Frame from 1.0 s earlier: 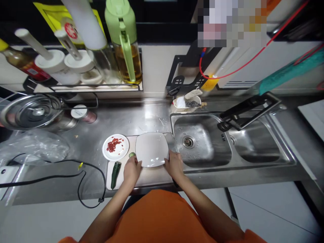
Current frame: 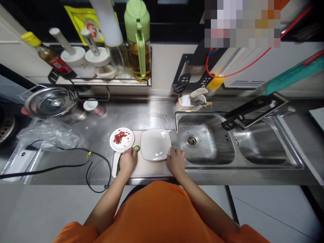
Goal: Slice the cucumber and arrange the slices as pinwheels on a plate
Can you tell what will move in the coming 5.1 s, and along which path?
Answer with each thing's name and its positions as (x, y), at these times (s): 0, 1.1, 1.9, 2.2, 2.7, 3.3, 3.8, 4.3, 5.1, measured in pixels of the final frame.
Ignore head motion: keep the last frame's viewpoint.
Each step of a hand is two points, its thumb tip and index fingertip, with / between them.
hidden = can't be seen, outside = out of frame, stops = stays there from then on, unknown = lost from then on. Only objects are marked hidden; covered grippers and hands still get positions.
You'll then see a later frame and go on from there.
thin cucumber slice: (137, 148) (150, 148) (156, 140) (156, 135) stops
left hand: (135, 151)/(134, 150) (149, 147)/(147, 147) (155, 139)/(155, 138) (154, 133)/(154, 132) (153, 132)/(154, 133) (153, 131)/(154, 130) (154, 139)/(157, 133) (150, 138)/(153, 132) (138, 149)/(136, 145)
right hand: (169, 155)/(171, 148) (152, 145)/(151, 146) (159, 142)/(158, 143) (159, 136)/(158, 137) (160, 135)/(159, 135) (158, 141)/(156, 136) (158, 144)/(156, 137) (158, 143)/(157, 137) (162, 156)/(159, 152)

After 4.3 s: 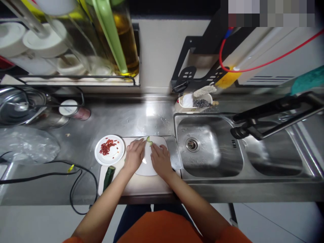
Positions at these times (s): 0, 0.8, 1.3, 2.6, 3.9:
thin cucumber slice: hidden hidden (128, 159) (129, 161) (150, 150)
left hand: (142, 148)/(146, 141) (127, 162)/(126, 157) (127, 162)/(126, 159) (126, 163)/(127, 164) (148, 152)/(148, 148)
right hand: (153, 154)/(151, 146) (156, 171)/(154, 165) (155, 171)/(152, 166) (138, 161)/(134, 157) (153, 150)/(152, 151)

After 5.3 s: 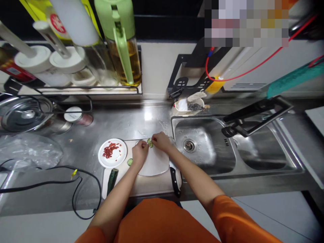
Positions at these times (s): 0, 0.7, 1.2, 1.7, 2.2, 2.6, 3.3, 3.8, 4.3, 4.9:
thin cucumber slice: hidden hidden hidden hidden (131, 161) (131, 161) (147, 162) (156, 162) (161, 157) (163, 154)
left hand: (148, 144)/(147, 144) (147, 145)/(147, 144) (147, 145)/(148, 146) (136, 150)/(137, 149) (129, 163)/(128, 160) (128, 163)/(129, 162) (144, 156)/(146, 160) (155, 160)/(155, 158) (159, 157)/(160, 156) (159, 156)/(160, 156)
right hand: (153, 141)/(153, 142) (153, 140)/(153, 141) (153, 140)/(153, 142) (160, 149)/(159, 150) (157, 167)/(157, 169) (156, 169)/(156, 171) (150, 161)/(149, 162) (161, 159)/(160, 161) (166, 154)/(165, 155) (166, 152)/(167, 152)

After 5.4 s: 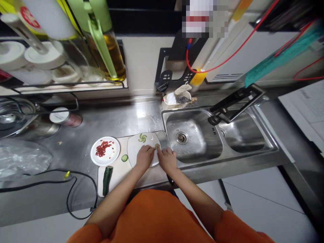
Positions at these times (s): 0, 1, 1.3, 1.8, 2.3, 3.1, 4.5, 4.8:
thin cucumber slice: hidden hidden hidden (125, 157) (129, 158) (152, 156) (155, 146) (155, 146)
left hand: (153, 151)/(155, 149) (135, 154)/(137, 151) (121, 162)/(120, 158) (123, 159)/(122, 156) (126, 160)/(126, 160) (153, 154)/(151, 151) (153, 145)/(154, 144) (153, 145)/(154, 145)
right hand: (159, 153)/(158, 145) (156, 160)/(155, 159) (151, 166)/(151, 167) (150, 166)/(151, 167) (145, 161)/(143, 159) (156, 156)/(154, 157) (160, 147)/(159, 147) (160, 147)/(159, 147)

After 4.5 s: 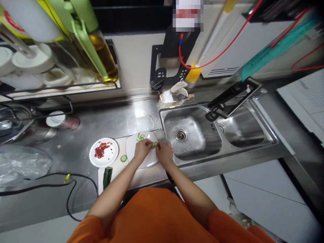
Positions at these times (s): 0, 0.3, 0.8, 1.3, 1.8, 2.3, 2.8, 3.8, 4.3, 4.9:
thin cucumber slice: hidden hidden hidden hidden hidden hidden (123, 158) (133, 160) (141, 159) (144, 159)
left hand: (151, 144)/(152, 143) (151, 144)/(152, 144) (151, 144)/(152, 142) (152, 144)/(152, 141) (152, 143)/(152, 141) (145, 144)/(146, 140) (120, 161)/(119, 157) (129, 162)/(130, 162) (141, 155)/(139, 157) (140, 159)/(142, 158)
right hand: (158, 146)/(157, 146) (158, 146)/(157, 146) (157, 146)/(157, 146) (157, 148)/(157, 148) (157, 148)/(156, 149) (158, 149)/(157, 149) (156, 160)/(154, 159) (138, 162)/(136, 159) (143, 157)/(142, 158) (147, 158)/(146, 160)

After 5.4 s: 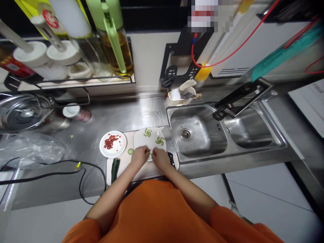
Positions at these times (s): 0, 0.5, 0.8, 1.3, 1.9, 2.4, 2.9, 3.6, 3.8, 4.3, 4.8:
thin cucumber slice: hidden hidden hidden hidden (131, 151) (131, 151) (131, 151) (147, 153) (149, 154) stops
left hand: (148, 152)/(149, 152) (148, 152)/(150, 150) (148, 152)/(150, 150) (148, 152)/(150, 151) (127, 155)/(127, 152) (131, 153)/(130, 150) (131, 154)/(130, 155) (146, 150)/(146, 151) (146, 150)/(149, 153) (148, 155)/(147, 153) (147, 156)/(148, 156)
right hand: (154, 153)/(154, 154) (154, 163)/(151, 159) (154, 163)/(151, 160) (154, 163)/(151, 160) (155, 163)/(153, 162) (156, 164)/(154, 163) (156, 164)/(153, 162) (150, 150)/(150, 152) stops

